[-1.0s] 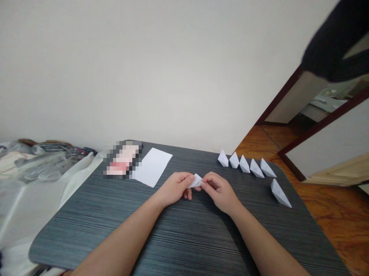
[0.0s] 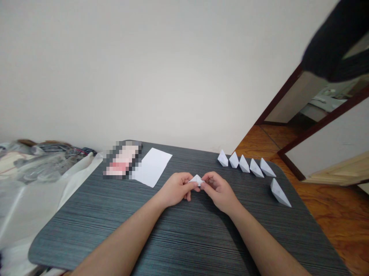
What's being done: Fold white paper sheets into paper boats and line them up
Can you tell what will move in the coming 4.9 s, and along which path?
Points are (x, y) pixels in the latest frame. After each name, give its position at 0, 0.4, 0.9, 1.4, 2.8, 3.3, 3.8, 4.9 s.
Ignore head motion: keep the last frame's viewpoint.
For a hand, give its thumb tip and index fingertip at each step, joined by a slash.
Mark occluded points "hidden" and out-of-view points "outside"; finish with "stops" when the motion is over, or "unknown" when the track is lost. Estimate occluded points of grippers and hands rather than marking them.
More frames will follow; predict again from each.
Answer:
left hand: (198, 183)/(199, 189) (198, 183)/(198, 189) (198, 182)/(197, 190) (197, 181)/(196, 191) (198, 184)/(197, 192) (191, 172)/(196, 179) (195, 181)/(196, 190) (195, 177)/(196, 188)
right hand: (202, 183)/(203, 182) (203, 183)/(203, 186) (203, 182)/(205, 187) (203, 181)/(203, 192) (202, 183)/(203, 195) (205, 180)/(205, 191) (204, 182)/(203, 190) (203, 184)/(202, 191)

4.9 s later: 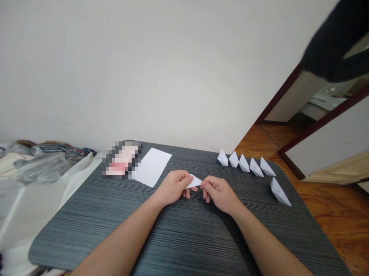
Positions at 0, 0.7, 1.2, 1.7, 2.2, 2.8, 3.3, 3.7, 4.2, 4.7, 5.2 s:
left hand: (195, 176)/(196, 188) (198, 181)/(197, 188) (198, 180)/(199, 181) (204, 191)/(204, 188) (199, 181)/(203, 175) (200, 182)/(201, 178) (199, 187)/(201, 188) (200, 187)/(200, 190) (202, 191)/(202, 195) (201, 184)/(201, 192) (198, 179)/(199, 187)
right hand: (203, 183)/(202, 190) (203, 182)/(202, 183) (203, 183)/(199, 178) (202, 184)/(199, 178) (204, 181)/(199, 175) (202, 184)/(196, 182) (201, 182)/(198, 182) (203, 181)/(203, 185) (202, 181)/(202, 188) (203, 180)/(204, 187) (203, 179)/(201, 184)

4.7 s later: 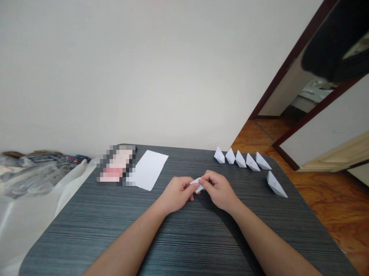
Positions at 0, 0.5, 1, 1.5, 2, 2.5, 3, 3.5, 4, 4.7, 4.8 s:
folded white paper boat: (198, 185) (197, 185) (194, 172) (196, 175) (196, 176) (196, 176) (196, 182) (196, 182) (196, 182) (197, 180) (198, 179)
left hand: (199, 184)/(199, 193) (196, 180)/(197, 187) (184, 169)/(184, 169) (187, 171)/(185, 171) (194, 178)/(192, 178) (193, 178)/(191, 178) (197, 186)/(198, 190) (196, 186)/(195, 193) (196, 188)/(195, 195) (196, 186)/(197, 193) (196, 183)/(199, 188)
right hand: (201, 180)/(202, 187) (200, 180)/(199, 184) (208, 173)/(205, 173) (203, 178)/(202, 180) (204, 176)/(202, 181) (203, 178)/(202, 182) (200, 184)/(203, 191) (199, 184)/(200, 191) (199, 184)/(202, 191) (200, 182)/(199, 188) (202, 181)/(200, 187)

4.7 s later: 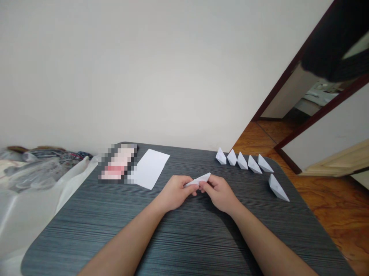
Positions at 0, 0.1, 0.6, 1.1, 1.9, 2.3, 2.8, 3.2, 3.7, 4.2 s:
left hand: (197, 186)/(198, 193) (197, 184)/(200, 189) (195, 180)/(197, 184) (193, 182)/(197, 183) (193, 182)/(196, 186) (194, 181)/(197, 184) (193, 182)/(198, 184) (193, 182)/(196, 188) (192, 183)/(193, 190) (192, 182)/(195, 187)

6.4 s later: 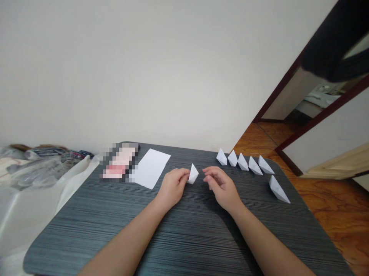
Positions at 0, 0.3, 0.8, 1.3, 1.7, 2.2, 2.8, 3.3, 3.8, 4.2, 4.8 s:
folded white paper boat: (193, 174) (197, 183) (204, 168) (260, 174) (278, 198) (271, 193) (270, 193) (269, 192) (266, 192) stops
left hand: (189, 175)/(194, 177) (191, 182)/(197, 185) (190, 180)/(190, 183) (191, 180)/(190, 184) (194, 181)/(192, 184) (193, 181)/(191, 184) (192, 181)/(190, 184) (191, 181)/(190, 184) (185, 178)/(186, 181) (165, 169)/(160, 164) (157, 165)/(158, 168)
right hand: (210, 178)/(205, 175) (206, 182)/(197, 177) (216, 176)/(211, 173) (274, 191)/(271, 189) (294, 218)/(288, 213) (284, 210)/(280, 205) (284, 209)/(278, 203) (282, 209)/(277, 203) (272, 209)/(269, 200) (194, 191)/(191, 174) (196, 189)/(192, 176)

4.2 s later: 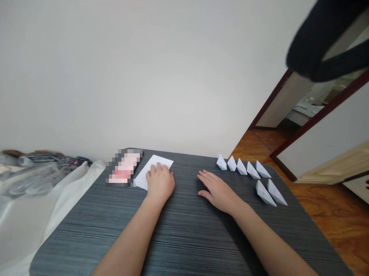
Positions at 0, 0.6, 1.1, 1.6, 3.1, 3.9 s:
white paper sheet: (153, 171) (155, 169) (161, 160) (199, 173) (205, 180) (205, 179)
left hand: (172, 172)/(167, 168) (165, 169)/(164, 172) (165, 163)/(163, 165) (187, 168)/(188, 171) (198, 175)/(196, 165) (199, 177)/(199, 179)
right hand: (200, 193)/(197, 176) (201, 191)/(197, 179) (203, 191)/(199, 179) (217, 177)/(210, 170) (215, 178)/(214, 170) (216, 178)/(215, 169)

